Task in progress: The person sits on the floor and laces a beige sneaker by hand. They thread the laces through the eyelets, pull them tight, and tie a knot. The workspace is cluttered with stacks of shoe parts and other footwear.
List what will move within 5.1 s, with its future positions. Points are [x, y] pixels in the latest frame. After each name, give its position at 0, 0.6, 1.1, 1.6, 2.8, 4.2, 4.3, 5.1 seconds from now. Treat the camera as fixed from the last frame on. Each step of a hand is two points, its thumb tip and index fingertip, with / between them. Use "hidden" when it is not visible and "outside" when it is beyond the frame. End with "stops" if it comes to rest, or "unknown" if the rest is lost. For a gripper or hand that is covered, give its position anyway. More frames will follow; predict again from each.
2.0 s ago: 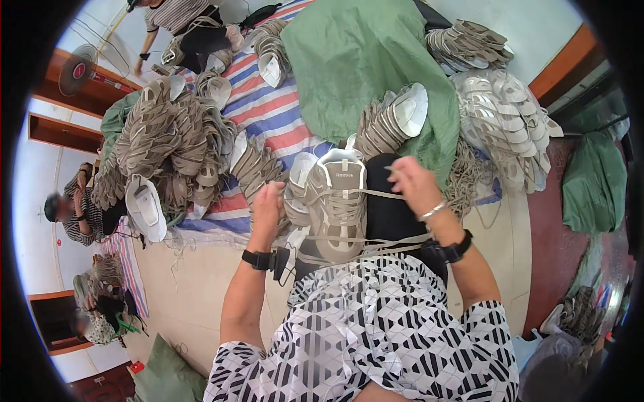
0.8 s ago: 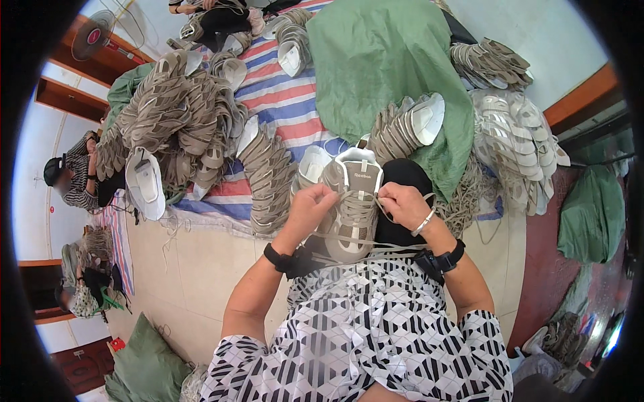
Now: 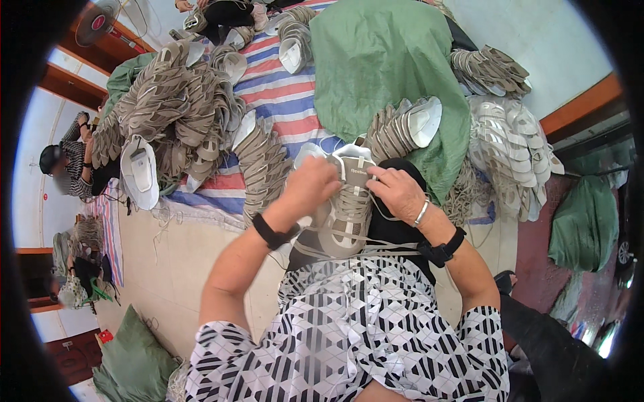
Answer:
beige shoelace: [351, 199] [353, 198] [365, 197] [425, 190] [363, 184] [363, 189] [361, 189] [351, 195]
left hand: [334, 185]/[335, 175] [332, 188]/[338, 181] [346, 198]/[345, 186] [361, 196]/[356, 187] [330, 172]/[326, 173] [234, 118]/[247, 118] [227, 121]/[240, 122] [317, 173]/[322, 176]
right hand: [381, 190]/[376, 186] [371, 186]/[376, 187] [374, 161]/[371, 169] [604, 100]/[603, 105] [397, 150]/[400, 149] [569, 189]/[566, 183] [563, 199]/[561, 195] [379, 191]/[383, 191]

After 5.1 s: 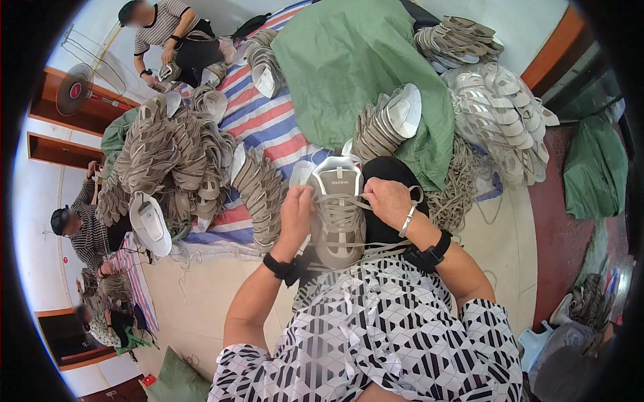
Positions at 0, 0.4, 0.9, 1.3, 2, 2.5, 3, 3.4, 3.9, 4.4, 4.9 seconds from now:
beige sneaker upper: [338, 212] [337, 212] [338, 212] [337, 212] [338, 214] [322, 221] [322, 221] [336, 211] stops
beige shoelace: [340, 205] [339, 206] [342, 206] [341, 207] [342, 206] [302, 206] [326, 211] [335, 201] [337, 197] [341, 202] [341, 202]
left hand: [304, 191]/[310, 193] [301, 195]/[302, 184] [317, 200]/[316, 203] [322, 196]/[319, 193] [330, 199]/[323, 191] [286, 112]/[283, 116] [326, 192]/[336, 195] [249, 170]/[259, 169] [236, 178]/[245, 171] [253, 178]/[261, 172] [316, 195]/[320, 198]
right hand: [366, 194]/[371, 193] [366, 195]/[367, 193] [366, 193]/[368, 192] [368, 192]/[366, 190] [363, 193]/[364, 189] [293, 97]/[287, 113] [328, 190]/[326, 184] [365, 212]/[366, 208] [414, 180]/[412, 181] [393, 173]/[395, 173] [372, 190]/[374, 189]

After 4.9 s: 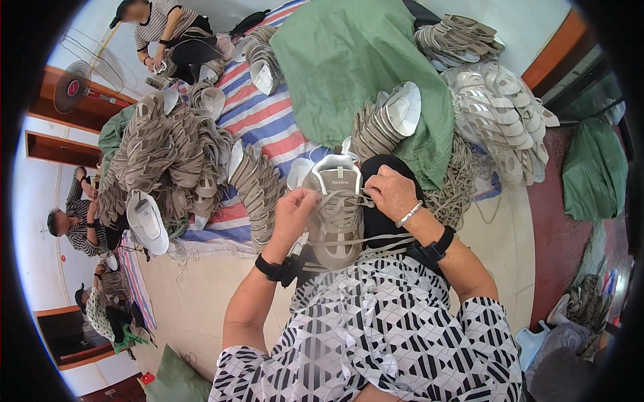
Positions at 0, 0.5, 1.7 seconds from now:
right hand: [371, 190]/[373, 189] [366, 190]/[367, 188] [351, 138]/[351, 136]

